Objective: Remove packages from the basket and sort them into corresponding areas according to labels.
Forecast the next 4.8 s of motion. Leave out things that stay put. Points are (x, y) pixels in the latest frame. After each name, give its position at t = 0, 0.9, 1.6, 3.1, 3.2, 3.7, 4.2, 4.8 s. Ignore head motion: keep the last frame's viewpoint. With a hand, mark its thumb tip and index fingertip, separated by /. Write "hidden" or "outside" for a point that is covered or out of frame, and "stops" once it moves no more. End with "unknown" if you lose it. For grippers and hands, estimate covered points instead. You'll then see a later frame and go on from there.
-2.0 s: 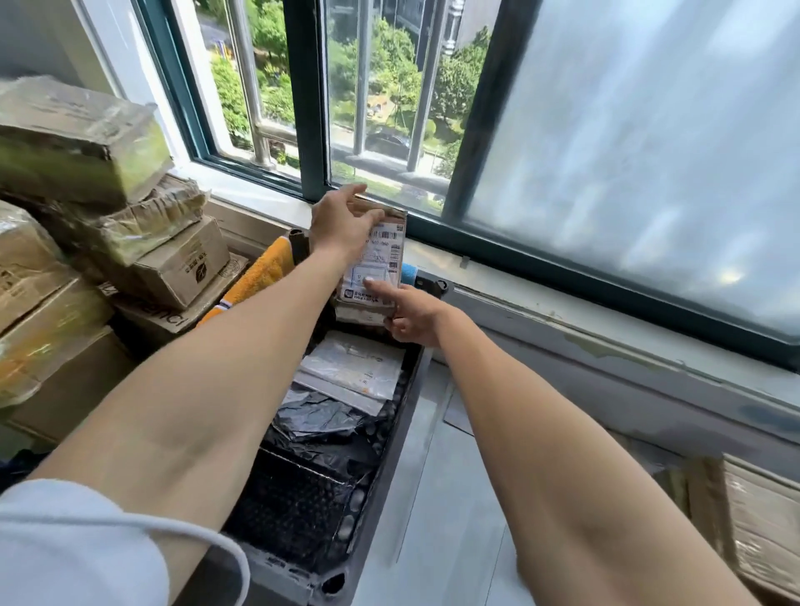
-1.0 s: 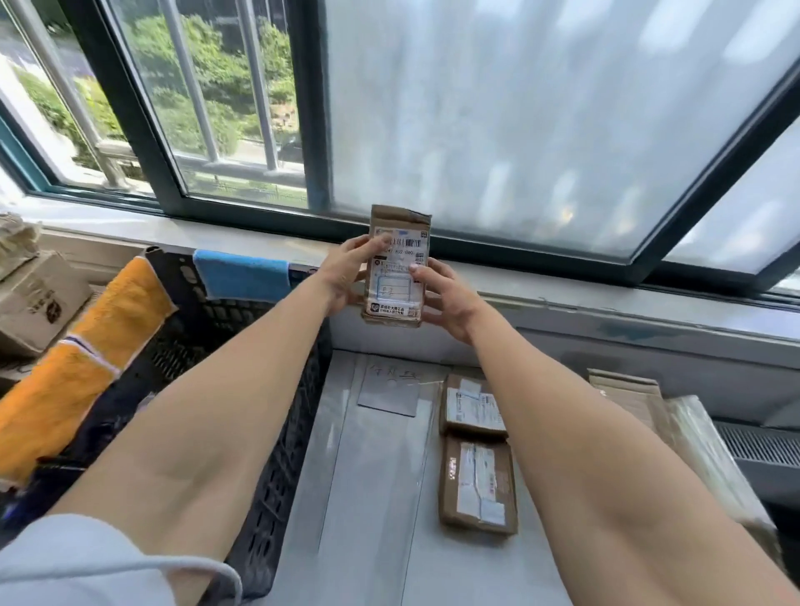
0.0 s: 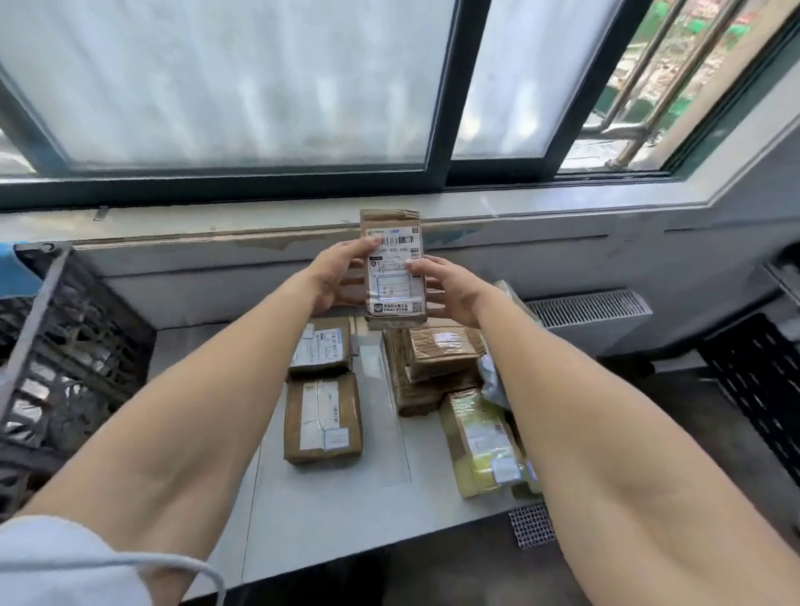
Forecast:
small cardboard box with white label: (394, 267) (597, 479) (573, 455) hidden hidden hidden hidden hidden
left hand: (386, 241)/(383, 253) (562, 452)/(551, 461) (540, 437)/(534, 449) outside outside outside outside outside
right hand: (404, 270)/(406, 265) (584, 440)/(579, 463) (560, 430)/(562, 436) (6, 332)/(64, 302) outside/(2, 317) outside (9, 396)/(34, 368) outside/(17, 393)

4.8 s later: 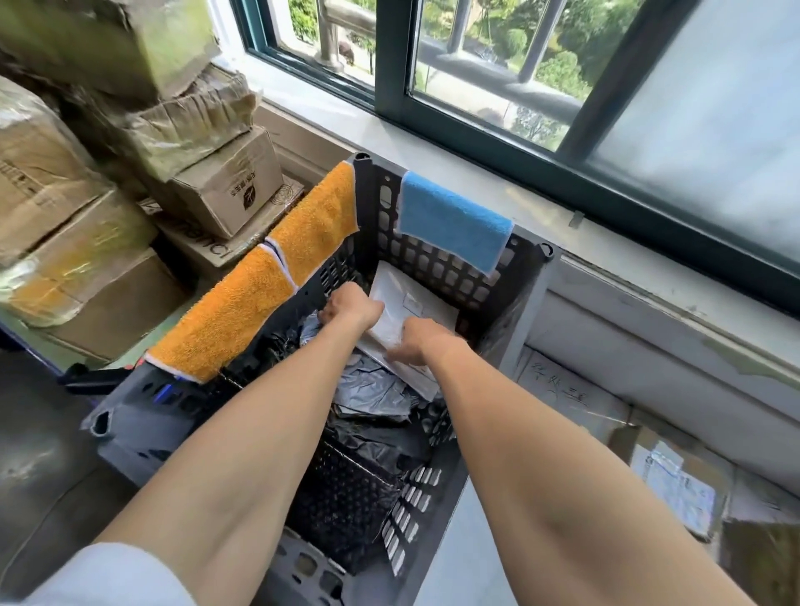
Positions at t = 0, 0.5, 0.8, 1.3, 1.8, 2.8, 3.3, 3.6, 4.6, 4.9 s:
white padded mailer: (408, 312) (381, 290) (402, 289) (436, 228) (484, 213) (682, 365) (517, 451) (527, 465) stops
left hand: (377, 307)/(361, 311) (318, 243)/(322, 274) (374, 261)/(374, 284) (372, 227)/(374, 226) (416, 217)/(419, 215) (653, 361)/(641, 344) (502, 426)/(508, 426) (503, 447)/(508, 450) (526, 452)/(516, 446) (529, 450)/(519, 444)
right hand: (389, 356)/(407, 340) (439, 295)/(412, 289) (474, 277)/(458, 269) (533, 195)/(472, 218) (510, 241)/(516, 237) (726, 402)/(726, 395) (549, 496)/(554, 489) (572, 506)/(580, 499) (572, 494)/(596, 479) (572, 494)/(596, 474)

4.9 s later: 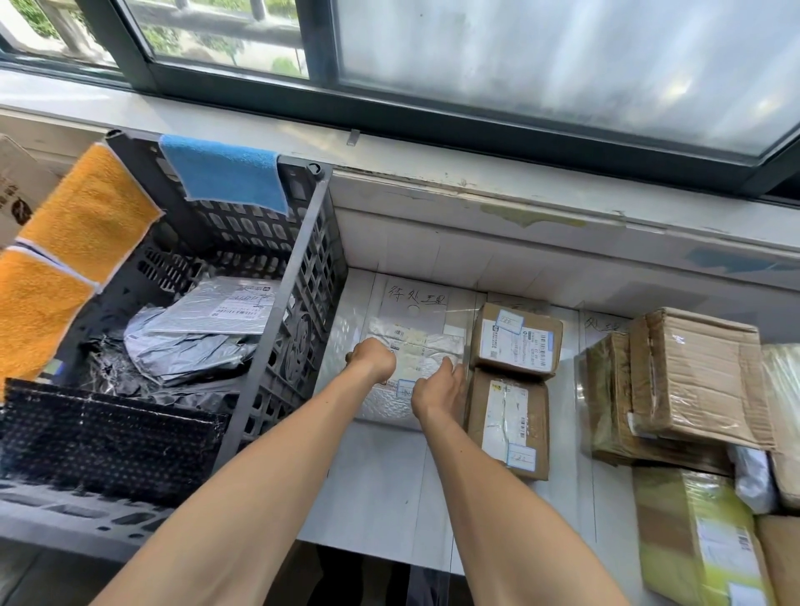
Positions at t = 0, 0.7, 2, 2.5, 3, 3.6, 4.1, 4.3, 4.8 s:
white padded mailer: (406, 375) (393, 389) stops
flat silver-gray mailer: (221, 307) (221, 307) (223, 312) (232, 307) (203, 270) (218, 215) (268, 144) (313, 164) (407, 183)
left hand: (378, 356)/(377, 356) (388, 262)/(380, 263) (180, 286)/(188, 287) (166, 305)/(163, 304) (136, 284)/(118, 276) (145, 186)/(142, 175) (173, 165)/(180, 151) (203, 163)/(224, 167) (326, 189)/(325, 177)
right hand: (431, 380)/(452, 357) (426, 276)/(452, 246) (218, 294)/(238, 276) (242, 327)/(258, 318) (238, 257)/(247, 255) (247, 186)/(278, 189) (336, 149)/(346, 142) (387, 141)/(398, 135) (486, 144)/(494, 141)

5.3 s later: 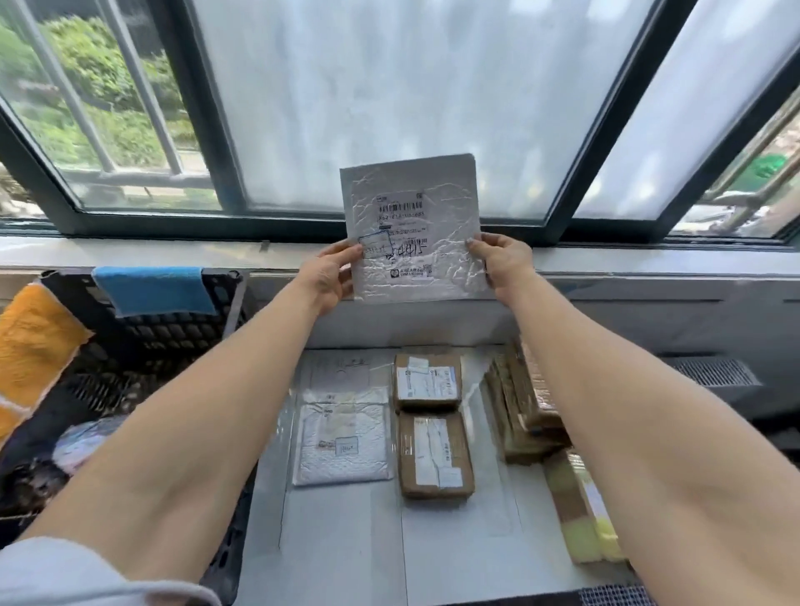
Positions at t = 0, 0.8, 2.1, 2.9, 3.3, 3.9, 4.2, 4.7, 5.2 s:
flat silver-gray mailer: (414, 229) (488, 274) (350, 437) (321, 431) stops
crumpled gray plastic mailer bag: (85, 444) (85, 444) (85, 444) (85, 444) (85, 444) (85, 444) (114, 440) (62, 433) (22, 345)
left hand: (366, 251)/(367, 244) (428, 278)/(432, 276) (296, 446)/(302, 443) (273, 277)/(276, 285) (114, 296)/(118, 309) (95, 412)/(93, 423) (96, 434)/(84, 445) (79, 413)/(87, 420) (27, 379)/(21, 377)
right hand: (464, 246)/(469, 242) (517, 293)/(518, 289) (407, 437)/(401, 434) (301, 296)/(299, 296) (147, 301)/(158, 297) (81, 456)/(131, 434) (100, 484)/(131, 461) (102, 424)/(114, 417) (114, 344)/(153, 322)

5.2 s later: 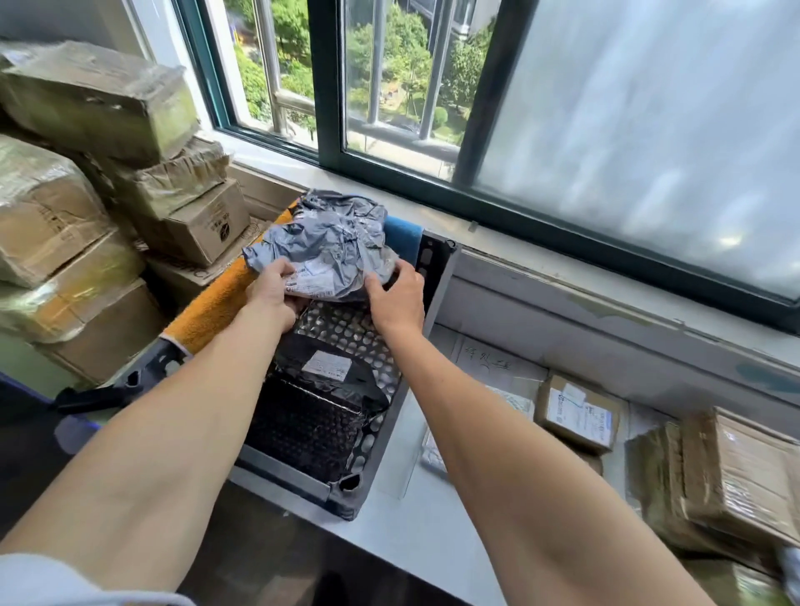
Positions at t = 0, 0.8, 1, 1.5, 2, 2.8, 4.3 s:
crumpled gray plastic mailer bag: (328, 247) (406, 243) (421, 244) (516, 277) (509, 393) (481, 429) (468, 444)
left hand: (300, 272)/(297, 270) (359, 258)/(366, 250) (373, 261)/(377, 253) (466, 289)/(467, 279) (478, 394)/(478, 378) (476, 390)/(465, 365) (309, 329)/(300, 332)
right hand: (369, 270)/(392, 262) (427, 280)/(437, 275) (440, 282)/(451, 278) (544, 306)/(547, 309) (551, 419)/(558, 425) (528, 405)/(531, 396) (331, 322)/(340, 334)

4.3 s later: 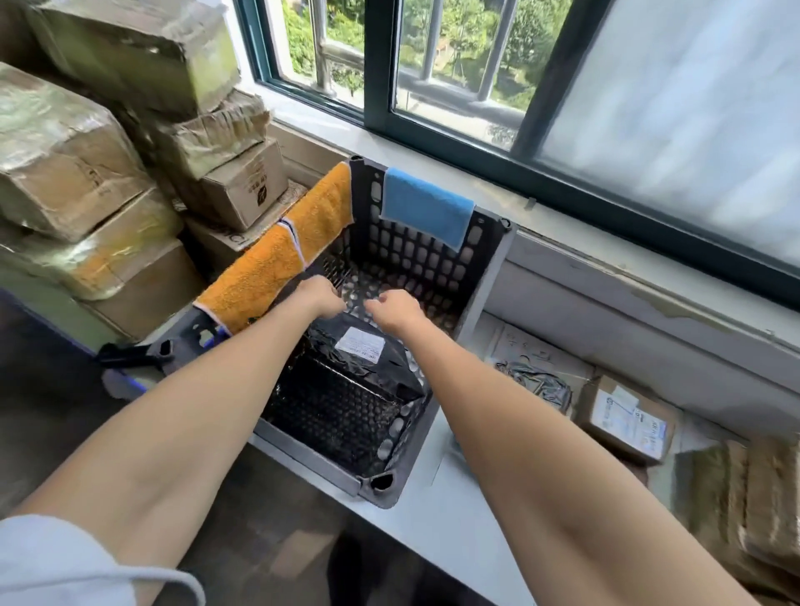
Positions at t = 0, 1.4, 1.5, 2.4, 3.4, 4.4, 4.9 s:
black plastic package with white label: (360, 351) (366, 278) (380, 283) (380, 221) (655, 248) (717, 300) (742, 333)
left hand: (345, 307)/(335, 308) (338, 254)/(324, 188) (344, 253)/(366, 187) (337, 244)/(334, 232) (566, 238)/(561, 235) (604, 292)/(604, 265) (649, 298)/(645, 296)
right hand: (369, 302)/(376, 314) (388, 251)/(372, 238) (395, 244)/(374, 234) (426, 245)/(437, 234) (671, 289)/(682, 275) (745, 353)/(754, 339) (769, 388)/(772, 377)

